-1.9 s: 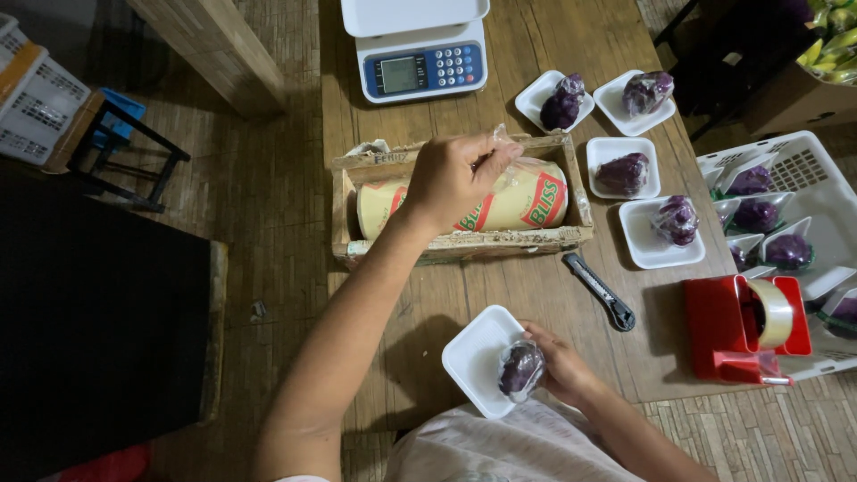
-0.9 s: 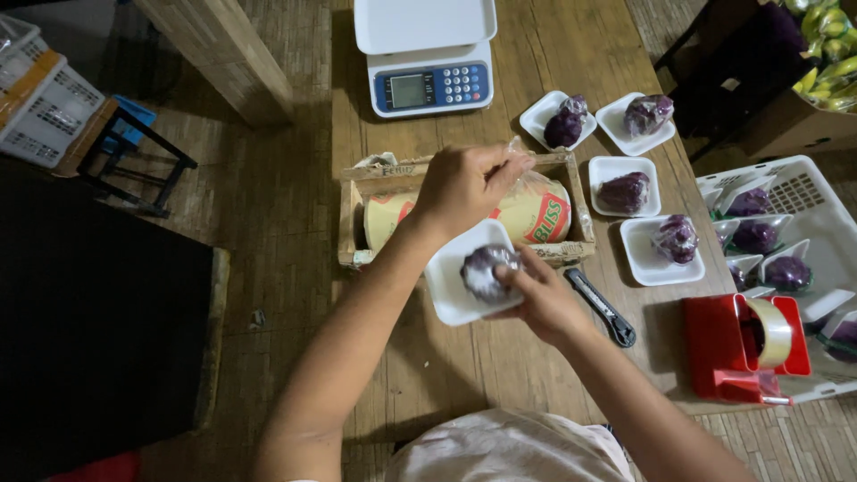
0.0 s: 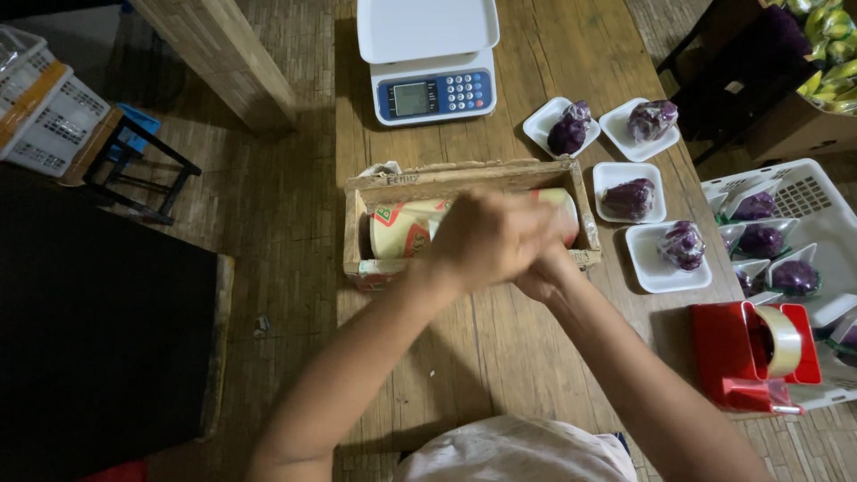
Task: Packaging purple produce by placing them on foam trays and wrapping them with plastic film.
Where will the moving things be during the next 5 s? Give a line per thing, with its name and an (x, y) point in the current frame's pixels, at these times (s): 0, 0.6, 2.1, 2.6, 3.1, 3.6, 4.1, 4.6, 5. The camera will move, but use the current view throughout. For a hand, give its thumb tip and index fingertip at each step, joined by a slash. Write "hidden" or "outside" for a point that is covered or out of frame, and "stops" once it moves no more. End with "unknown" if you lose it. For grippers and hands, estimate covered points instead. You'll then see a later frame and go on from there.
left hand: (562, 232)/(544, 237) (533, 341)/(523, 341) (465, 307)/(469, 311) (436, 256)/(441, 261) (430, 247)/(444, 254) (439, 235)/(443, 240) (439, 235)/(446, 236) (443, 242)/(449, 244) (442, 243)/(447, 243)
right hand: (510, 221)/(491, 229) (580, 210)/(505, 217) (527, 222)/(512, 235) (529, 237)/(512, 254) (530, 236)/(513, 260) (534, 233)/(515, 248) (500, 291)/(483, 305) (527, 247)/(518, 244) (500, 288)/(484, 301)

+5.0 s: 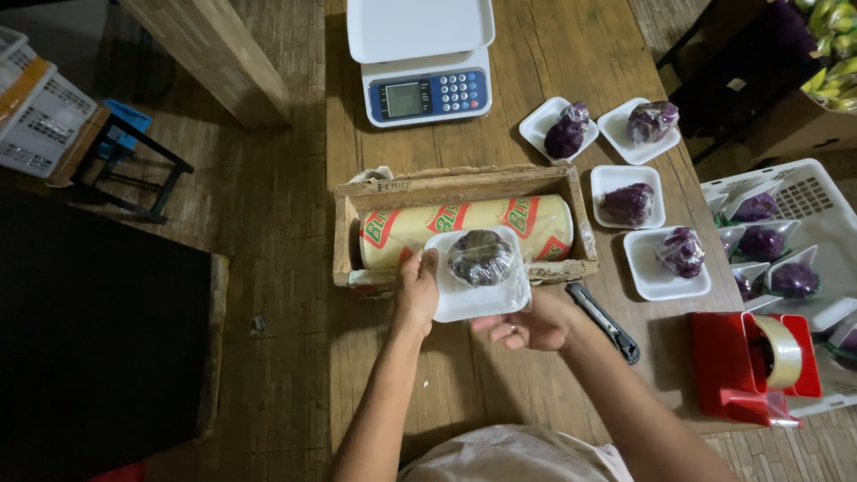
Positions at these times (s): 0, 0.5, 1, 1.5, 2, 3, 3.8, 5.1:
white foam tray with purple produce: (477, 273) (477, 273) (475, 281) (477, 282) (482, 304) (484, 331) (485, 336) (474, 351)
black utility knife: (604, 323) (604, 323) (604, 323) (604, 323) (604, 323) (612, 319) (467, 289) (611, 284)
left hand: (437, 251)/(442, 250) (437, 251)/(441, 251) (433, 259)/(437, 257) (435, 263)/(436, 257) (497, 325)/(458, 272) (494, 345)/(465, 306) (492, 343)/(466, 306) (469, 357)/(458, 318)
right hand: (497, 297)/(480, 310) (495, 296)/(484, 293) (517, 242)/(512, 262) (527, 252)/(511, 262) (537, 289)/(517, 296) (616, 346)/(631, 330) (497, 300)/(486, 279) (660, 298)/(630, 273)

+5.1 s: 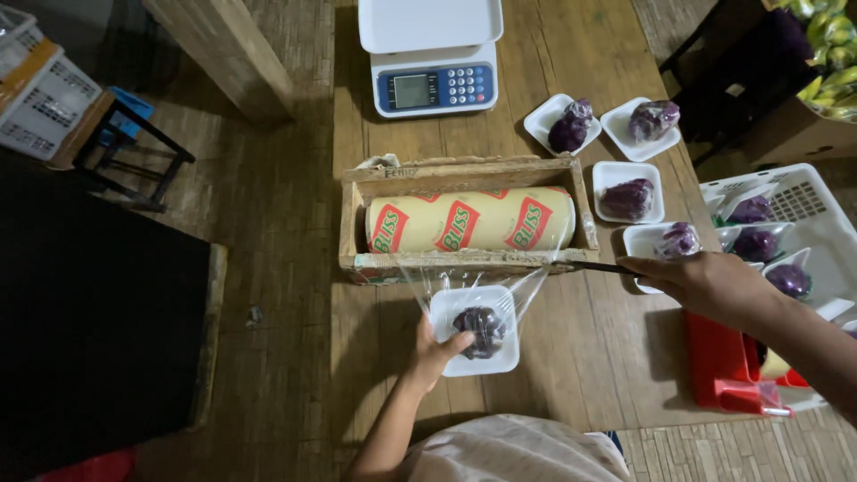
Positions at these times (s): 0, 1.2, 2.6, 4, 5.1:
white foam tray with purple produce: (474, 331) (478, 349) (516, 410) (504, 419) (515, 416)
black utility knife: (609, 269) (574, 315) (581, 316) stops
left hand: (469, 335)/(459, 299) (468, 365)/(450, 319) (514, 384)/(517, 360) (504, 333)/(497, 338) (509, 377)/(516, 370)
right hand: (656, 283)/(627, 259) (590, 322)/(590, 303) (525, 349)/(509, 349) (531, 368)/(494, 370) (533, 342)/(532, 372)

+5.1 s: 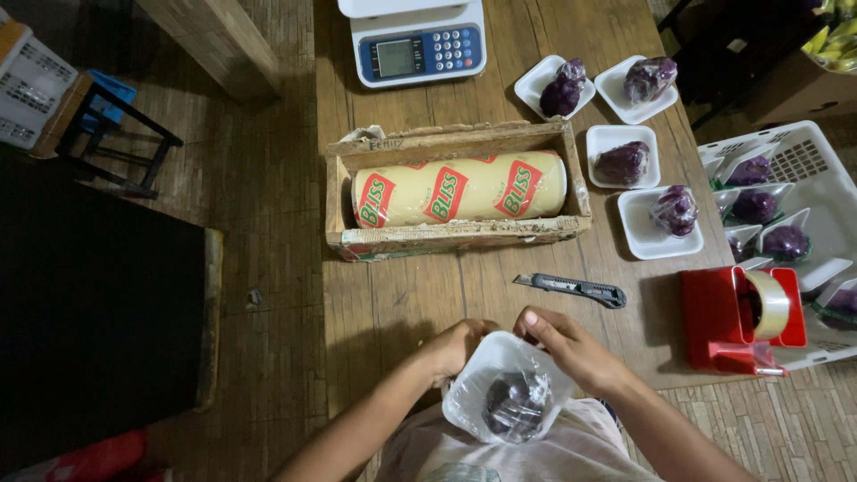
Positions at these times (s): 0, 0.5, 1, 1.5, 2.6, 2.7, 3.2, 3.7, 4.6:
white foam tray with purple produce: (508, 390) (510, 391) (515, 395) (516, 393) (535, 386) (535, 389) (526, 392) (528, 397) (531, 410)
left hand: (502, 351)/(509, 345) (510, 344)/(515, 350) (505, 337)/(508, 357) (515, 346)/(510, 350) (474, 342)/(472, 360) (465, 341)/(466, 355) (485, 362)/(485, 343) (492, 356)/(480, 370) (471, 339)/(482, 352)
right hand: (524, 316)/(524, 346) (509, 323)/(515, 332) (516, 315)/(516, 330) (521, 322)/(532, 336) (575, 323)/(573, 342) (578, 328)/(574, 347) (576, 334)/(573, 357) (571, 313)/(534, 340) (534, 330)/(541, 341)

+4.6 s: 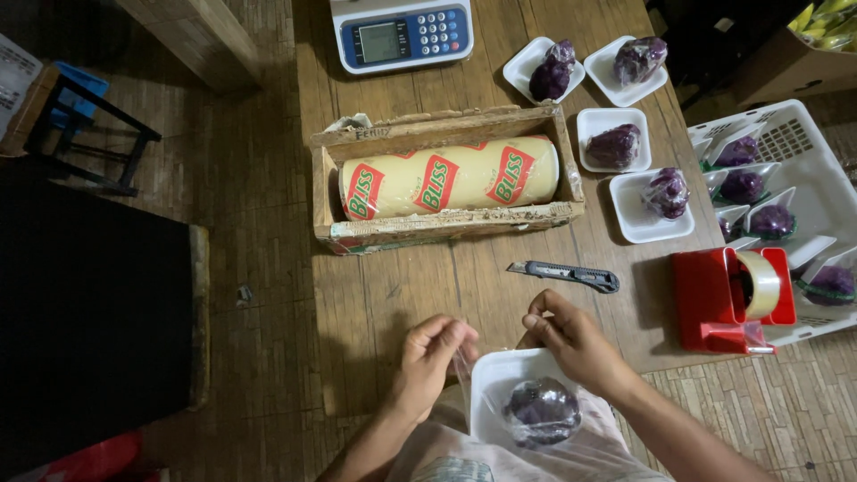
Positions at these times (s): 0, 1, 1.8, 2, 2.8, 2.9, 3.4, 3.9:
left hand: (464, 330)/(475, 343) (505, 355)/(504, 362) (519, 372)/(515, 382) (519, 368)/(513, 375) (521, 358)/(499, 377) (521, 358)/(503, 376) (521, 359)/(507, 373) (500, 355)/(491, 375)
right hand: (527, 318)/(534, 329) (526, 327)/(533, 335) (521, 331)/(527, 341) (520, 328)/(526, 339) (534, 309)/(545, 324) (540, 305)/(553, 319) (562, 303)/(570, 313) (536, 357)/(520, 348)

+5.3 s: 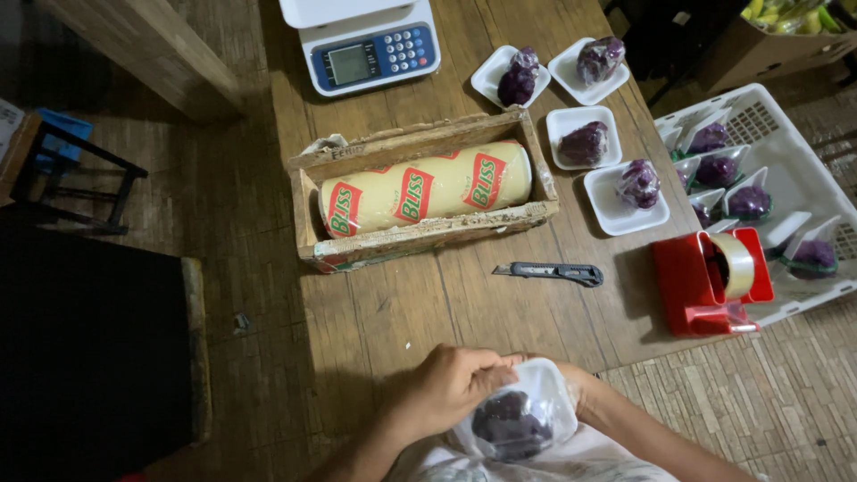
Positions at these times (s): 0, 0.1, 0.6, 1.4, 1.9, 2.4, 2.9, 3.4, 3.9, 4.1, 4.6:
white foam tray with purple produce: (516, 411) (506, 394) (471, 321) (522, 360) (524, 391) (508, 421) (516, 419) (515, 417) (511, 423) (508, 413) (513, 357)
left hand: (514, 371)/(500, 376) (488, 348)/(464, 375) (413, 292)/(413, 326) (458, 357)/(478, 365) (529, 367)/(517, 368) (501, 320)/(493, 337) (510, 324)/(499, 336) (519, 381)/(516, 379) (515, 383)/(521, 385) (498, 368)/(501, 369) (510, 349)/(500, 318)
right hand: (533, 320)/(519, 320) (532, 316)/(518, 317) (578, 316)/(565, 322) (564, 311)/(528, 327) (549, 337)/(520, 356) (549, 400)/(497, 381) (566, 412)/(514, 383) (560, 348)/(533, 381) (564, 363)/(517, 381) (554, 351)/(551, 393) (513, 279)/(511, 311)

